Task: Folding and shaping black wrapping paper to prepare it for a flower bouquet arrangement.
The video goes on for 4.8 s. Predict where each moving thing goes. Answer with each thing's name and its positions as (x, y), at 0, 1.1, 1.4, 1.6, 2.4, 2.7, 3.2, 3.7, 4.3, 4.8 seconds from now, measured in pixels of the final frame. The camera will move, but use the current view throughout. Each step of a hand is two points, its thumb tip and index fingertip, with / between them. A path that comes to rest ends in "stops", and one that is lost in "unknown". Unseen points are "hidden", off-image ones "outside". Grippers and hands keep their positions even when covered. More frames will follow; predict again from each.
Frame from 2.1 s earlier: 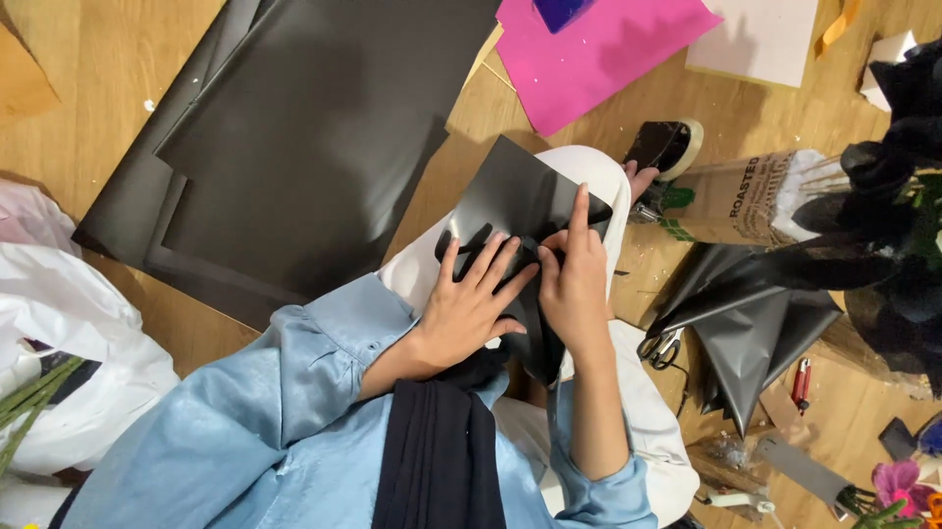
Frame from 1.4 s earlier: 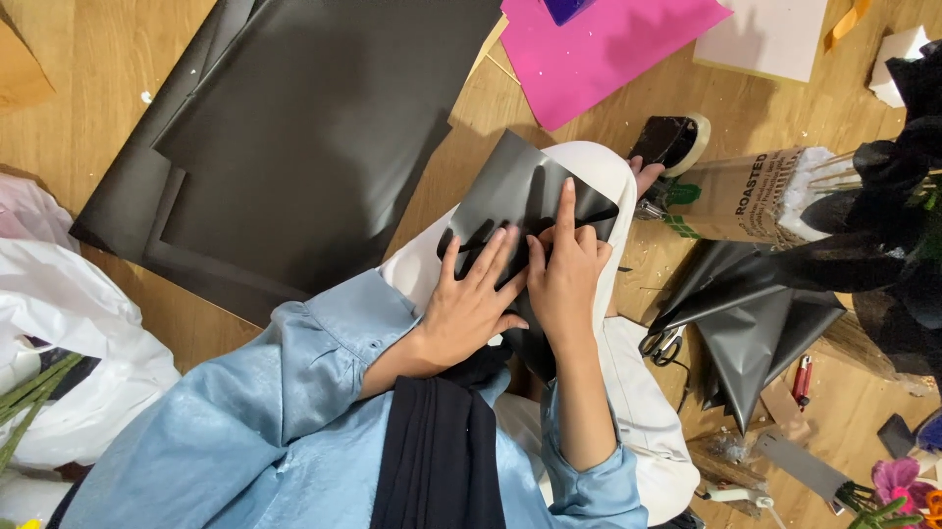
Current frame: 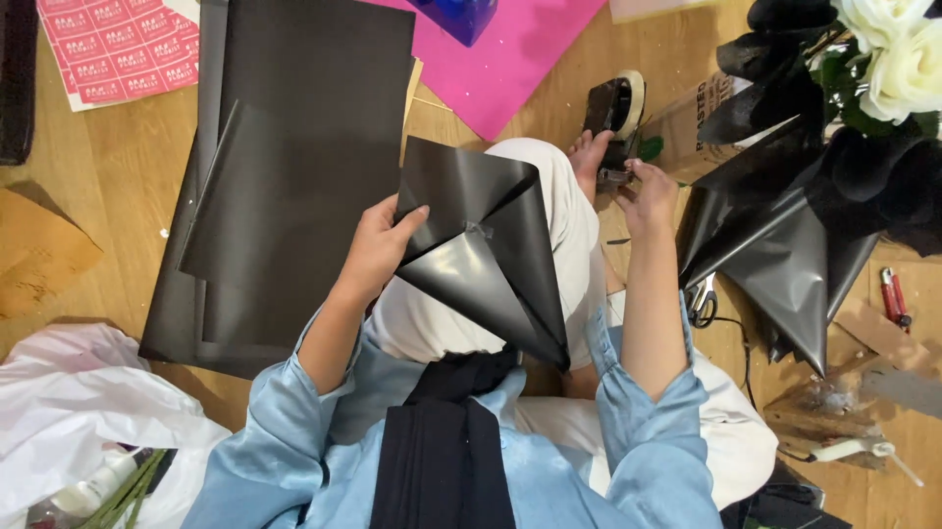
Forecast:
black wrapping paper cone: (483, 247) (494, 253) (503, 253) (505, 261) (507, 245) (500, 244) (511, 246) (520, 229) (513, 224) (510, 223)
left hand: (428, 204)/(437, 196) (450, 232)/(423, 204) (450, 209)/(429, 176) (459, 213)/(441, 182) (452, 197)/(432, 172) (473, 220)/(491, 209) (511, 312)/(509, 244) (513, 316)/(511, 225) (510, 323)/(528, 242) (513, 323)/(541, 262)
right hand: (639, 160)/(629, 162) (593, 358)/(638, 303) (601, 359)/(644, 309) (600, 358)/(634, 313) (607, 345)/(646, 305) (608, 344)/(646, 305) (611, 350)/(644, 309) (631, 323)/(633, 316) (562, 276)/(579, 209) (561, 281)/(584, 222)

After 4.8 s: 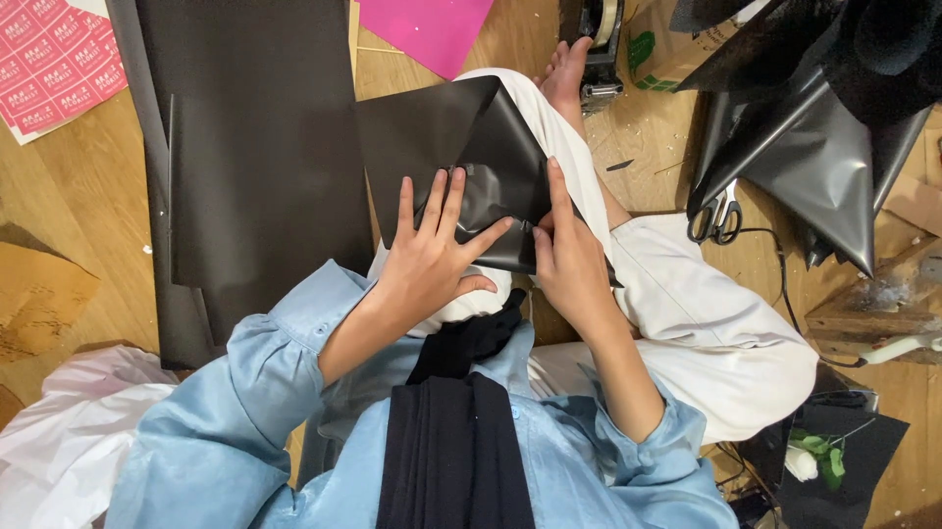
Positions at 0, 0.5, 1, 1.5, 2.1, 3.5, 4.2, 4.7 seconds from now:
black wrapping paper cone: (471, 179) (471, 178) (472, 176) (471, 177) (460, 183) (522, 298) (557, 304) (545, 264)
small piece of clear tape: hidden (526, 228) (524, 222) (527, 224) (515, 219) (567, 334) (591, 325) (584, 294)
right hand: (540, 235)/(554, 163) (543, 236)/(572, 164) (527, 224)/(534, 164) (542, 231)/(593, 155) (583, 242)/(588, 228) (630, 340)/(636, 337) (684, 372)/(680, 367) (634, 336)/(634, 335)

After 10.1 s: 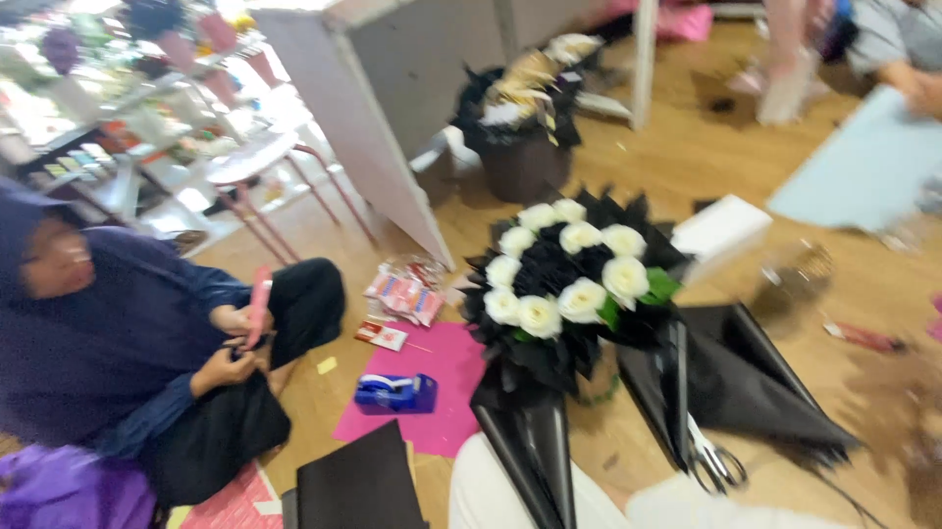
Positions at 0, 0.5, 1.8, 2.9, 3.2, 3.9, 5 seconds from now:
black wrapping paper cone: hidden (543, 449) (550, 440) (402, 404) (407, 400) (453, 399) (426, 450)
small piece of clear tape: hidden hidden hidden hidden hidden (469, 429) (489, 502)

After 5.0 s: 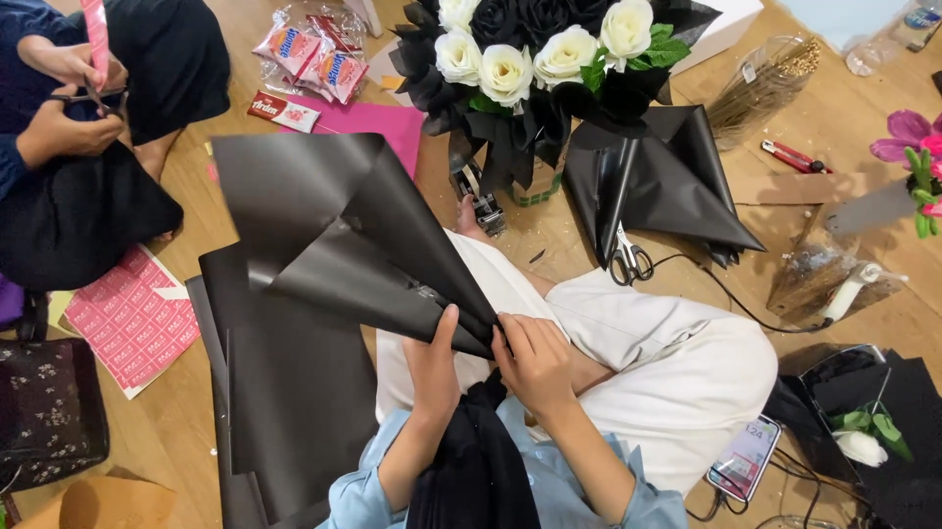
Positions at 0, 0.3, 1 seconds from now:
black wrapping paper cone: (350, 238) (386, 226) (416, 210)
small piece of clear tape: (424, 291) (445, 277) hidden
left hand: (452, 309)/(434, 284) (471, 301)/(458, 283) (429, 288)/(421, 265)
right hand: (497, 324)/(497, 315) (504, 311)/(503, 298) (457, 332)/(463, 304)

